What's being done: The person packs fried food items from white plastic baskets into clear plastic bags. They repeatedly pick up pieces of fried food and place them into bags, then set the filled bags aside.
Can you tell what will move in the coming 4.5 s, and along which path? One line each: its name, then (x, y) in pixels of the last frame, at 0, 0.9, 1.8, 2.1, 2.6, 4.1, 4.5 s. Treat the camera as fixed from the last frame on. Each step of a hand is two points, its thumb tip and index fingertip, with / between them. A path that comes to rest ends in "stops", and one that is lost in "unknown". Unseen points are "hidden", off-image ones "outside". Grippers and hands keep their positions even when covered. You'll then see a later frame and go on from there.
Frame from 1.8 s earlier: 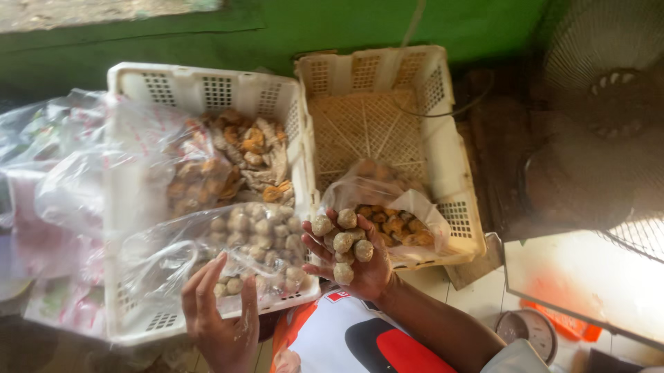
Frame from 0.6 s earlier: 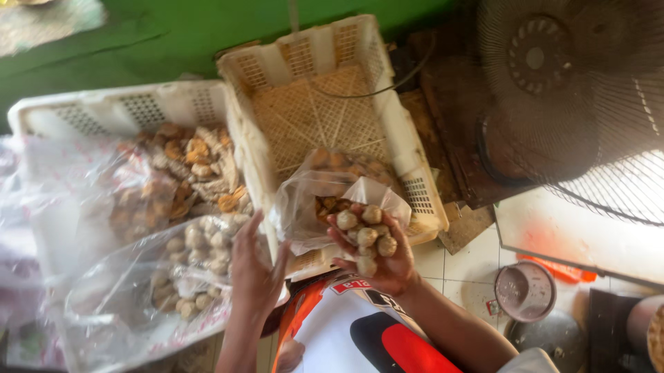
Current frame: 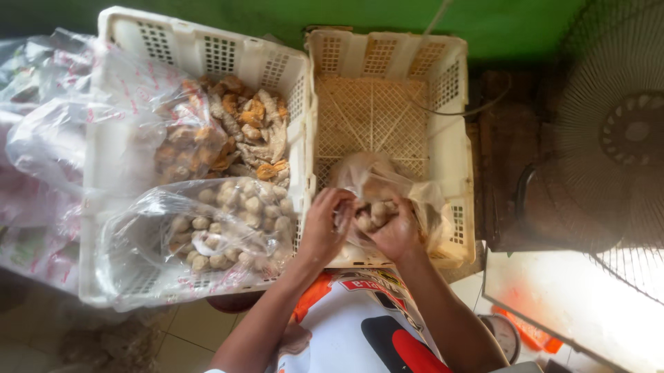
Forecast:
clear bag of mixed fried food: (382, 197) (325, 217) (364, 192) (371, 197) (413, 175) (410, 177) (408, 181)
red-printed clear bag of fried tofu: (176, 135) (176, 135) (176, 135) (176, 135) (176, 135) (165, 119) (181, 120)
left hand: (354, 208)/(353, 199) (174, 272)/(154, 269) (330, 239)/(344, 205) (326, 203)/(330, 193) (393, 152)/(406, 140) (105, 88)/(98, 73) (183, 71)/(134, 68)
right hand: (396, 195)/(378, 196) (220, 219)/(205, 212) (364, 225)/(363, 202) (420, 206)/(428, 189) (487, 161)/(468, 179) (463, 175)/(461, 182) (460, 180)/(454, 178)

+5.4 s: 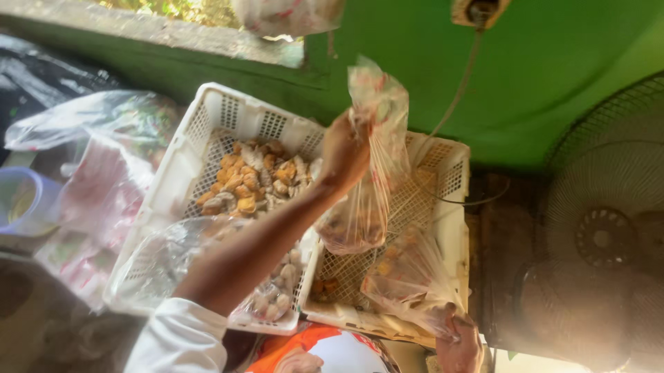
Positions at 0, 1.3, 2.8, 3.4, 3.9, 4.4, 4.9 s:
clear bag of mixed fried food: (409, 280) (377, 282) (377, 282) (377, 282) (387, 262) (383, 286) (395, 285)
red-printed clear bag of fried tofu: (360, 197) (379, 203) stops
clear bag of pale meatballs: hidden (229, 265) (242, 241) (435, 275) (441, 241) (427, 237) (438, 223)
left hand: (363, 118)/(373, 128) (225, 283)/(209, 274) (303, 353)/(314, 290) (402, 265)/(411, 240) (426, 254)/(404, 227) (369, 291)/(375, 264) (362, 320)/(361, 331)
right hand: (457, 318)/(452, 321) (273, 270)/(273, 252) (344, 242)/(323, 222) (504, 257)/(487, 244) (494, 240)/(483, 235) (481, 201)/(474, 196) (512, 199)/(494, 194)

